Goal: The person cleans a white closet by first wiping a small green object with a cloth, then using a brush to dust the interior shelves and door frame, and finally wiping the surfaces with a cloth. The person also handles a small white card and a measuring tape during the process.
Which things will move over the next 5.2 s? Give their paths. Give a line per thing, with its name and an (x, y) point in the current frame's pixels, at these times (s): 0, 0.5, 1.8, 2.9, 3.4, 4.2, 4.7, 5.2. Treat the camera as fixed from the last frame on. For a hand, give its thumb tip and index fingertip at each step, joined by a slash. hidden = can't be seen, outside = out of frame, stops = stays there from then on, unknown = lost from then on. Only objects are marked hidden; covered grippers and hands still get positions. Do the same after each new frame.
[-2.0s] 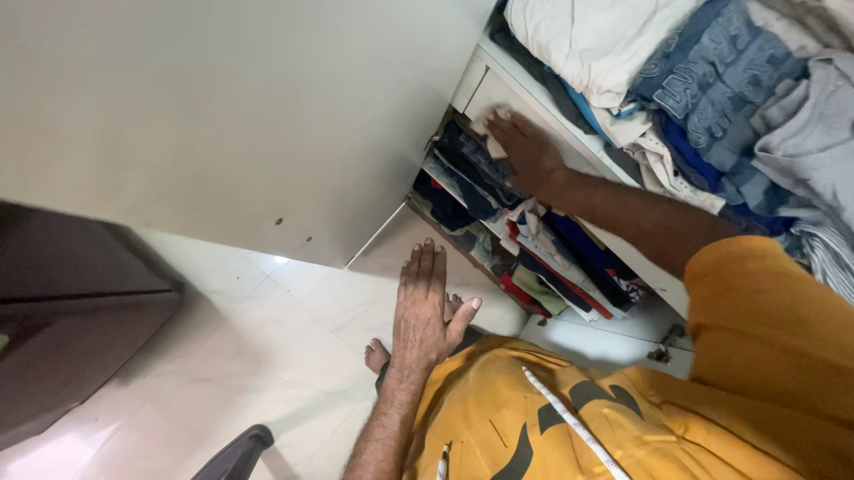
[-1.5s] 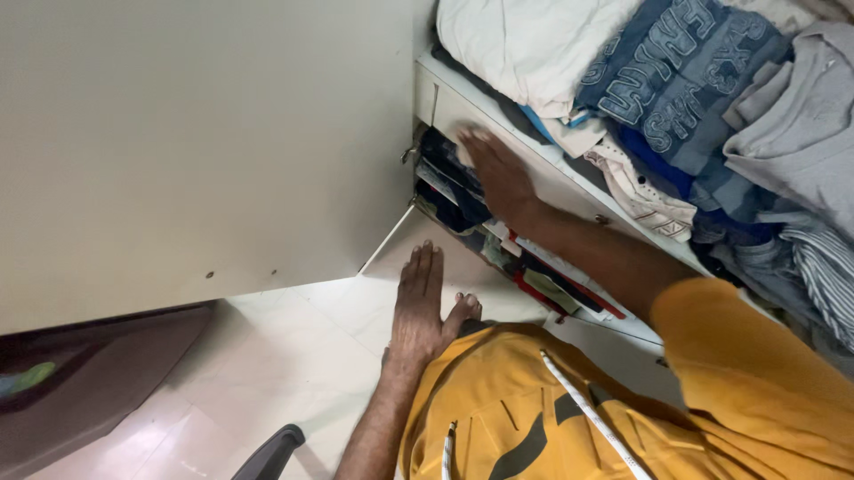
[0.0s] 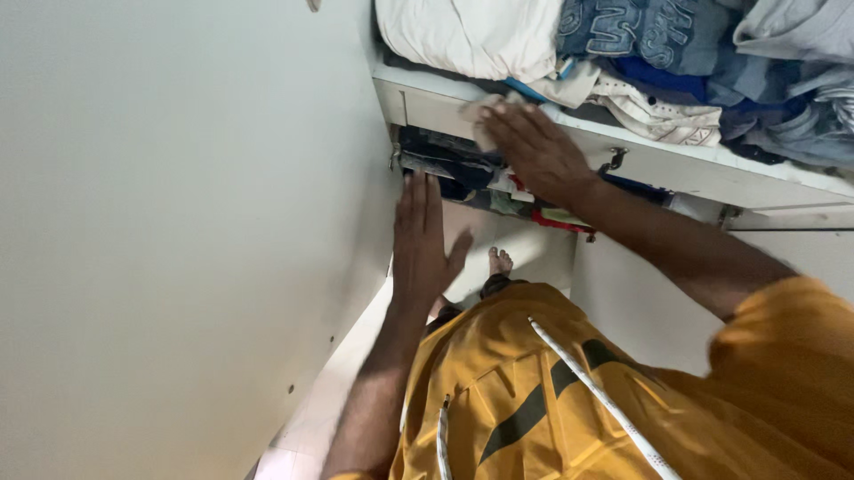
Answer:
small beige cleaning cloth: (486, 117) (524, 130) (567, 132) (740, 179) (750, 190) (748, 194) (729, 197) (732, 215)
left hand: (469, 232)/(428, 179) (463, 158)/(453, 100) (533, 182)/(544, 125) (669, 208)/(692, 156) (685, 215)/(699, 154) (714, 225)/(739, 174) (706, 221)/(742, 172) (699, 228)/(734, 175)
right hand: (511, 147)/(483, 117) (539, 161)/(527, 132) (580, 160)/(580, 134) (746, 188)/(745, 181) (754, 198)/(769, 195) (744, 198)/(757, 203) (737, 207)/(756, 212) (743, 226)/(743, 223)

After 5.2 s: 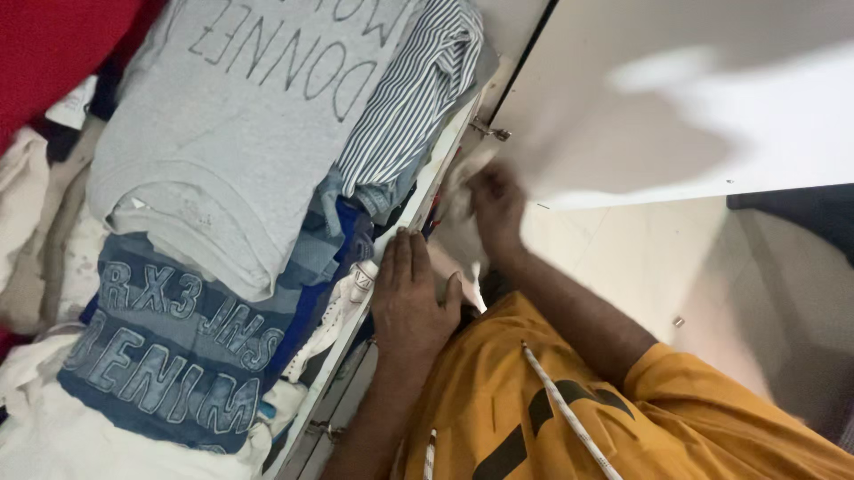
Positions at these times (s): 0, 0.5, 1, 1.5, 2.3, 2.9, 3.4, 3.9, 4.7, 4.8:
small beige cleaning cloth: (462, 184) (494, 107) (499, 89) (495, 98) (485, 107) (500, 95) (493, 103) (481, 119) (480, 117) hidden
left hand: (457, 276)/(412, 233) (468, 195)/(463, 152) (473, 213)/(465, 148) (475, 221)/(470, 147) (478, 216)/(464, 145) (481, 207)/(464, 141) (476, 215)/(456, 152) (486, 211)/(457, 148) (484, 217)/(458, 144) (482, 218)/(457, 144)
right hand: (476, 176)/(473, 175) (464, 139)/(482, 110) (475, 140)/(499, 95) (473, 123)/(490, 97) (483, 117)/(467, 118) (442, 151)/(470, 122) (445, 141)/(474, 120) (449, 172)/(457, 146) (464, 217)/(432, 162) (421, 233)/(403, 210)

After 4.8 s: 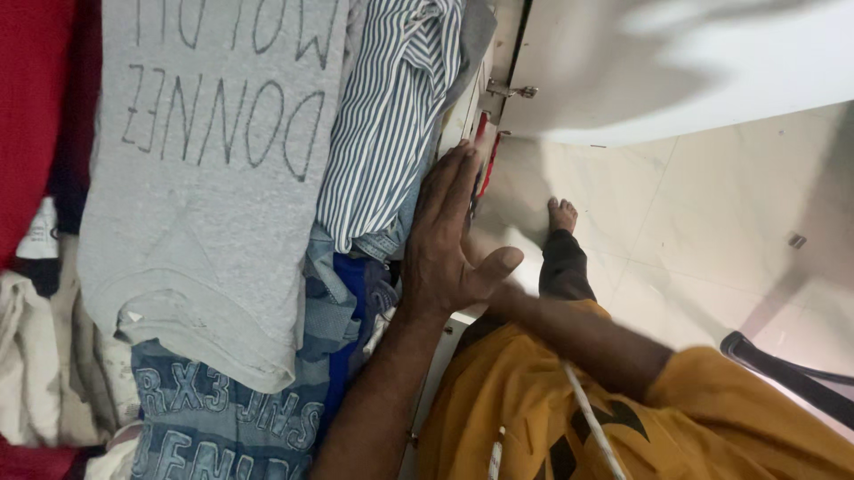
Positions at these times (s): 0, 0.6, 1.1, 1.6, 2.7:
small beige cleaning cloth: hidden hidden hidden (474, 208) (487, 127)
left hand: (515, 254)/(467, 154) (517, 259)/(469, 157) (514, 262)/(469, 159) (486, 265)/(464, 167) (494, 263)/(466, 168)
right hand: (455, 252)/(431, 223) (460, 262)/(430, 236) (496, 243)/(444, 226) (438, 282)/(432, 248) (445, 241)/(453, 198)

